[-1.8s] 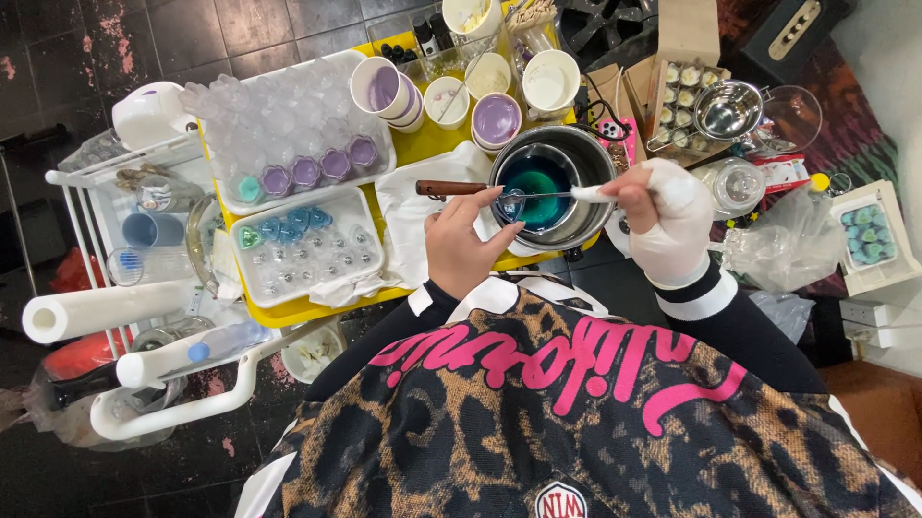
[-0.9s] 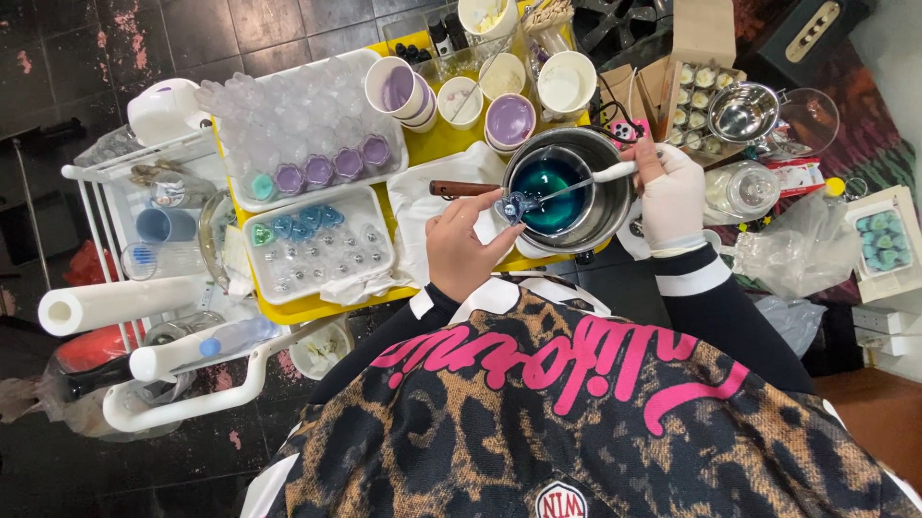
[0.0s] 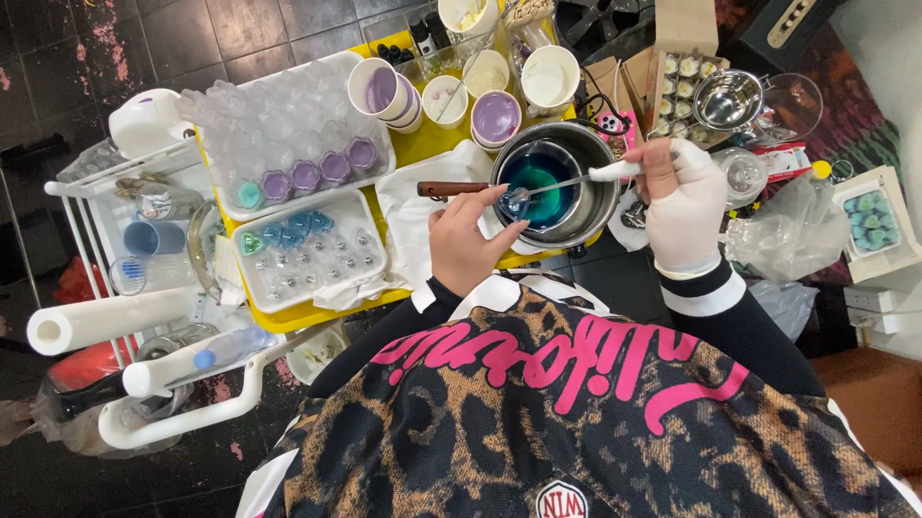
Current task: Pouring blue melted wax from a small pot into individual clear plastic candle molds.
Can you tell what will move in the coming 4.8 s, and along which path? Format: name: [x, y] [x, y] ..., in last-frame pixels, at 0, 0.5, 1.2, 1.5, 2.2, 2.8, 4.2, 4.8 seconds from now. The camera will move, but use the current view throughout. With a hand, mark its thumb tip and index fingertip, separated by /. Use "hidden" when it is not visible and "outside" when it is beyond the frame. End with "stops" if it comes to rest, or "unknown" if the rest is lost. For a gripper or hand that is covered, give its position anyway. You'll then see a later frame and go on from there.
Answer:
long metal spoon with white handle: [581, 178] [604, 165] [582, 172] [602, 158] [576, 186] [582, 162] [572, 191] [579, 163]
right hand: [653, 145]/[630, 160] [680, 144]/[661, 152] [646, 126]/[624, 147] [675, 117]/[650, 133] [635, 177]/[627, 177] [629, 137]/[614, 147] [626, 187]/[622, 187] [628, 131]/[612, 141]

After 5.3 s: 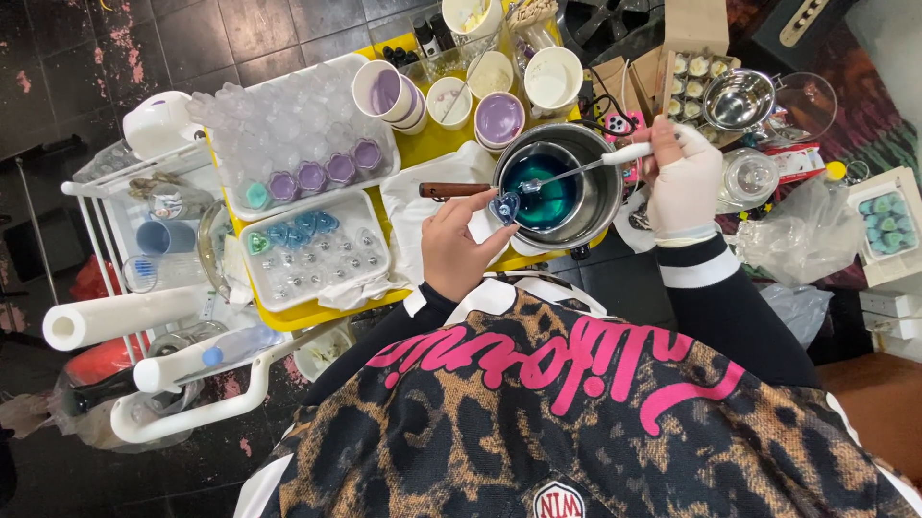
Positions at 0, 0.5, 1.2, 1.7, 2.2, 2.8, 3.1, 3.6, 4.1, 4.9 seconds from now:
long metal spoon with white handle: [594, 164] [585, 179] [604, 169] [580, 173] [597, 163] [574, 188] [569, 195] [584, 164] [581, 175] [587, 180]
right hand: [663, 121]/[640, 135] [659, 141]/[633, 154] [692, 136]/[663, 152] [625, 137]/[610, 149] [668, 118]/[648, 138] [636, 164]/[622, 176] [628, 181]/[621, 186] [633, 142]/[618, 150] [643, 133]/[621, 149] [662, 141]/[636, 157]

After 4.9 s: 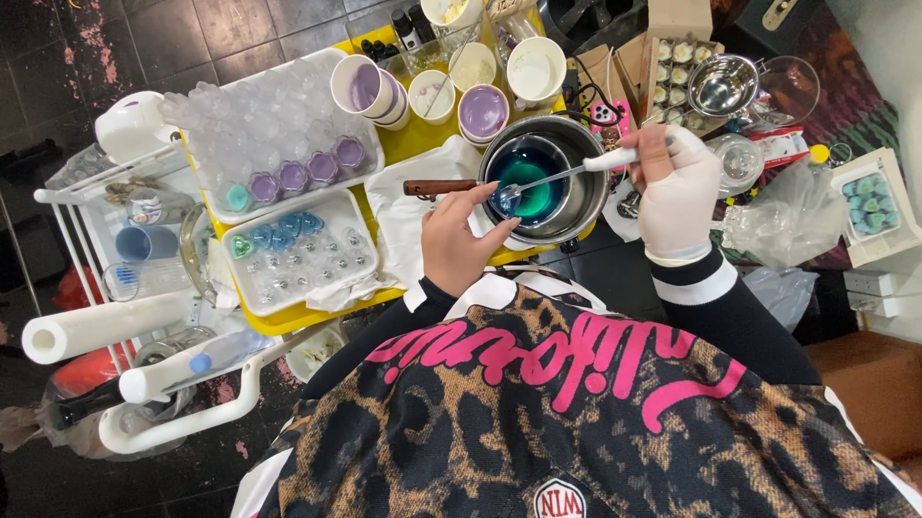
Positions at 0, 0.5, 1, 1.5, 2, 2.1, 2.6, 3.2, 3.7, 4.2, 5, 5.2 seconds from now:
long metal spoon with white handle: [578, 170] [578, 176] [566, 161] [583, 156] [576, 162] [569, 167] [578, 166] [563, 163] [590, 146] [567, 173] [592, 155] [601, 148]
clear heart-shaped candle mold: [506, 200] [504, 198] [496, 200] [499, 200] [505, 199] [504, 200] [500, 199] [497, 199] [499, 200] [502, 200] [486, 194] [457, 190]
left hand: [514, 224]/[495, 188] [512, 223]/[492, 186] [506, 225]/[484, 188] [506, 225]/[485, 189] [511, 223]/[492, 190] [510, 223]/[492, 189] [507, 224]/[485, 188] [505, 223]/[482, 187] [507, 225]/[484, 190] [508, 225]/[489, 191] [490, 227]/[481, 184] [462, 223]/[449, 177]
right hand: [652, 128]/[627, 145] [659, 150]/[636, 160] [607, 123]/[596, 138] [647, 103]/[627, 123] [644, 108]/[622, 130] [632, 121]/[613, 136] [648, 136]/[632, 148] [607, 117]/[591, 137] [661, 98]/[638, 119] [629, 134]/[611, 148] [680, 123]/[648, 132] [687, 117]/[664, 122]

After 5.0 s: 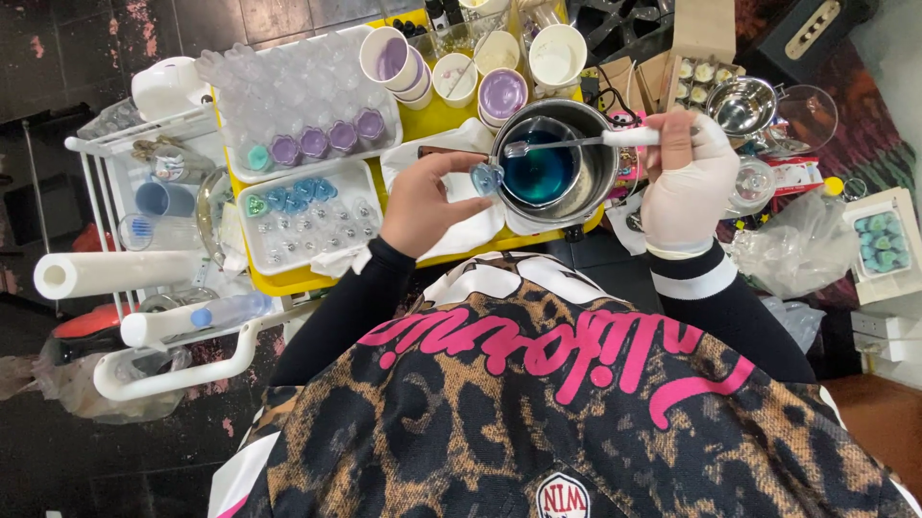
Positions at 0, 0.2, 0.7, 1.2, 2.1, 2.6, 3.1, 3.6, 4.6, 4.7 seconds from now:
long metal spoon with white handle: [592, 141] [603, 137] [578, 148] [575, 151] [596, 163] [598, 165] [592, 166] [586, 154] [623, 132] [613, 150]
clear heart-shaped candle mold: [487, 178] [459, 169] [396, 198] [349, 193] [359, 182] stops
clear heart-shaped candle mold: hidden hidden [435, 191] [435, 191] [435, 191] [435, 191] [435, 191] [456, 184] [474, 183] [483, 180]
left hand: [486, 204]/[482, 161] [459, 196]/[452, 149] [392, 224]/[377, 185] [337, 212]/[313, 183] [346, 200]/[326, 178] [352, 204]/[327, 183] [358, 197]/[327, 172] [470, 202]/[454, 174] [483, 203]/[484, 166] [496, 199]/[494, 163]
right hand: [680, 115]/[649, 123] [688, 113]/[666, 117] [625, 118]/[614, 126] [616, 125]/[618, 125] [655, 142]/[656, 144] [657, 147]/[659, 148] [651, 156]/[653, 153] [623, 152]/[621, 142] [648, 116]/[641, 120] [633, 140]/[628, 139]

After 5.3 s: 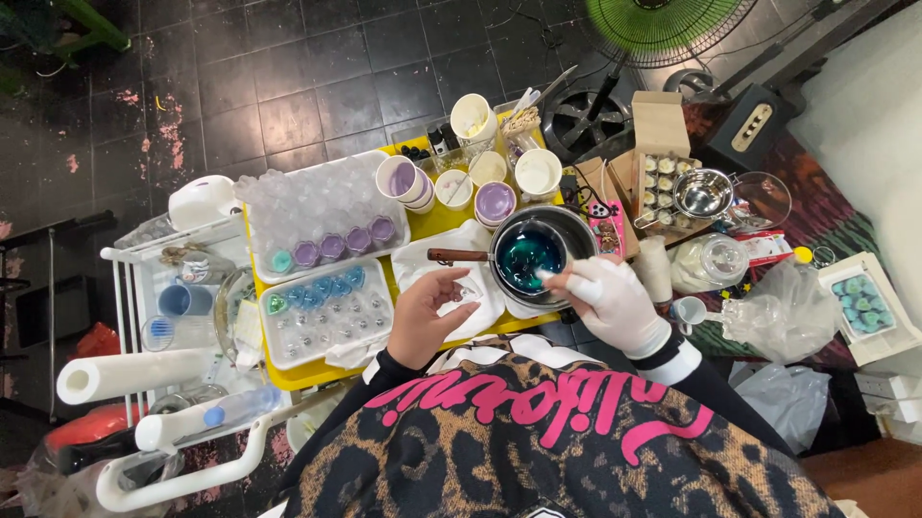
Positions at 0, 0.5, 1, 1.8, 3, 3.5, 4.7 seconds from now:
long metal spoon with white handle: [555, 281] [553, 265] [550, 272] [548, 277] [561, 256] [550, 263] [568, 260]
clear heart-shaped candle mold: [458, 294] [457, 287] [449, 295] [465, 297] [458, 292] [470, 295] [490, 284]
left hand: [474, 306]/[466, 273] [466, 304]/[462, 263] [466, 312]/[461, 265] [472, 326]/[471, 304] [464, 313]/[455, 278] [482, 311]/[465, 284] [502, 303]/[483, 277]
right hand: [560, 295]/[545, 280] [546, 279]/[544, 267] [542, 285]/[543, 274] [544, 289]/[543, 280] [598, 250]/[587, 251] [591, 239]/[576, 247] [636, 234]/[619, 241]

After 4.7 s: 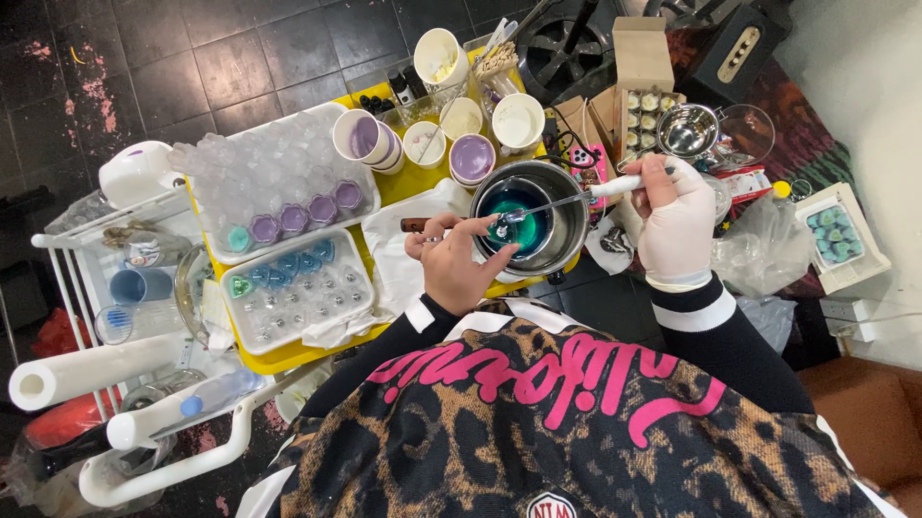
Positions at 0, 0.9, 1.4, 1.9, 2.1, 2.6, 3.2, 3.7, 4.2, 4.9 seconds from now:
long metal spoon with white handle: [581, 196] [568, 221] [598, 189] [555, 202] [554, 206] [579, 191] [563, 217] [590, 200] [552, 211] [573, 202]
right hand: [654, 159]/[635, 169] [619, 217]/[616, 219] [676, 164]/[658, 172] [591, 169]/[578, 180] [601, 163]/[584, 178] [645, 155]/[628, 163] [623, 196]/[609, 204] [670, 177]/[651, 183] [591, 179]/[578, 190] [640, 166]/[621, 173]

